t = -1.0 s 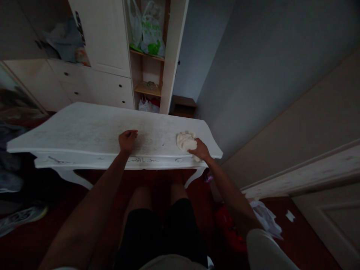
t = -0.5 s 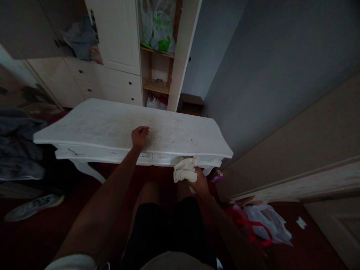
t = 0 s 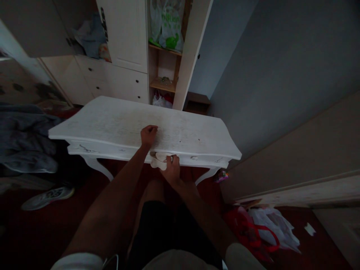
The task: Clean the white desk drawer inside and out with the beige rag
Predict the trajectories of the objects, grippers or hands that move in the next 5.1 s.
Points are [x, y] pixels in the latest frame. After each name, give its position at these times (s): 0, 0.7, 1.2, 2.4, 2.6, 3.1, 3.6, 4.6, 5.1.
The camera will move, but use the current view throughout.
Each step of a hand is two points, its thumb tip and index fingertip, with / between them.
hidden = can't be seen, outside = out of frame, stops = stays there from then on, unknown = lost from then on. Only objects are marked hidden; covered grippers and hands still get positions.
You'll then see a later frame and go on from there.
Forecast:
beige rag: [160, 160] [155, 169] [155, 169] [213, 166] [221, 165] [198, 165] [177, 164] [202, 166] [226, 164]
right hand: [162, 166]/[166, 156] [161, 174]/[159, 162] [161, 176]/[160, 164] [216, 174]/[219, 164] [222, 170]/[229, 163] [197, 167]/[205, 158] [178, 168]/[185, 157] [204, 171]/[209, 164] [226, 167]/[230, 163]

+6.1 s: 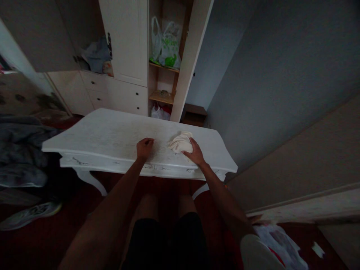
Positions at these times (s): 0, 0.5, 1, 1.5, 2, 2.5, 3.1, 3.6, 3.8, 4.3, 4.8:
beige rag: [181, 143] [184, 148] [184, 148] [184, 148] [184, 148] [184, 148] [184, 148] [184, 148] [184, 148] [184, 148] [183, 151]
white desk drawer: [189, 172] [189, 172] [189, 172] [189, 172] [192, 174] [192, 179] [192, 193] [192, 203] stops
left hand: [152, 142]/[154, 141] [152, 142]/[155, 141] [152, 142]/[154, 141] [152, 142]/[154, 141] [153, 141]/[154, 142] [152, 141]/[153, 141] [154, 142]/[154, 142] [155, 143]/[155, 143] [155, 143]/[155, 143] [183, 142]/[172, 130] [197, 161]/[195, 142]
right hand: [182, 152]/[189, 139] [207, 171]/[215, 162] [194, 191]/[195, 178] [197, 170]/[190, 174] [189, 170]/[188, 173] [191, 184]/[189, 189] [193, 221]/[188, 227] [193, 240]/[185, 246] stops

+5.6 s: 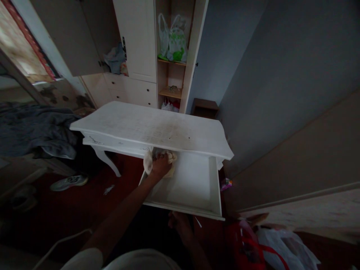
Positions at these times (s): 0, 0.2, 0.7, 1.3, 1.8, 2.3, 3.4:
beige rag: [161, 161] [164, 161] [164, 164] [161, 161] [181, 163] [194, 167] [183, 180]
white desk drawer: [183, 183] [183, 183] [184, 184] [184, 185] [178, 183] [176, 181] [176, 179]
left hand: [171, 162]/[167, 153] [177, 171]/[175, 155] [167, 162]/[163, 151] [178, 157]/[171, 152] [200, 164]/[193, 155] [211, 175]/[210, 166] [192, 203]/[197, 207]

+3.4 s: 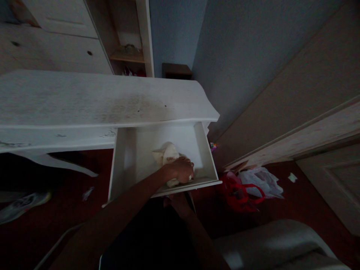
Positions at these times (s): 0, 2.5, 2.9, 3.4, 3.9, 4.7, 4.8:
beige rag: [170, 159] [137, 152] [138, 151] [138, 152] [142, 145] [135, 152] [141, 158]
white desk drawer: [161, 160] [180, 164] [179, 164] [179, 165] [181, 164] [174, 163] [176, 163]
left hand: [185, 179]/[191, 180] [149, 140]/[142, 133] [150, 137]/[147, 130] [152, 143]/[150, 133] [162, 151]/[166, 140] [148, 142]/[154, 134] [147, 141]/[151, 133]
right hand: [167, 193]/[163, 197] [167, 194]/[167, 194] [169, 196]/[168, 194] [166, 195]/[171, 206] [169, 198]/[167, 196] [165, 196]/[165, 200] [165, 196]/[167, 207]

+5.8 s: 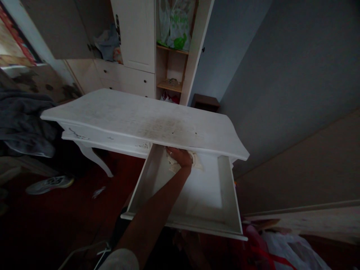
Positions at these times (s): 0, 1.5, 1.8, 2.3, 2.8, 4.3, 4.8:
beige rag: [184, 160] [208, 177] [206, 186] [202, 196] [173, 191] [161, 163] [153, 190]
white desk drawer: [187, 191] [179, 189] [179, 186] [176, 185] [179, 183] [190, 188] [190, 186]
left hand: [177, 148]/[168, 143] [223, 167]/[226, 161] [223, 187]/[233, 179] [221, 222]/[230, 230] [187, 217]/[192, 231] [157, 158]/[164, 161] [141, 191]/[148, 191]
right hand: [174, 233]/[174, 228] [173, 230]/[173, 224] [172, 228]/[170, 228] [181, 230]/[171, 233] [181, 230]/[172, 230] [184, 230]/[175, 236] unknown

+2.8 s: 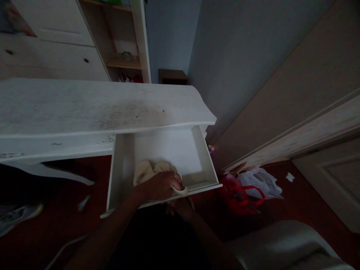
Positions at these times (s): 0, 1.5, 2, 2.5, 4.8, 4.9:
beige rag: [154, 174] [133, 152] [129, 181] [142, 180] [145, 110] [145, 110]
white desk drawer: [159, 165] [172, 166] [172, 164] [171, 163] [168, 165] [168, 164]
left hand: [171, 191]/[178, 199] [124, 149]/[134, 150] [112, 188]/[120, 185] [136, 191]/[151, 182] [100, 122]/[106, 123] [100, 122]/[105, 123]

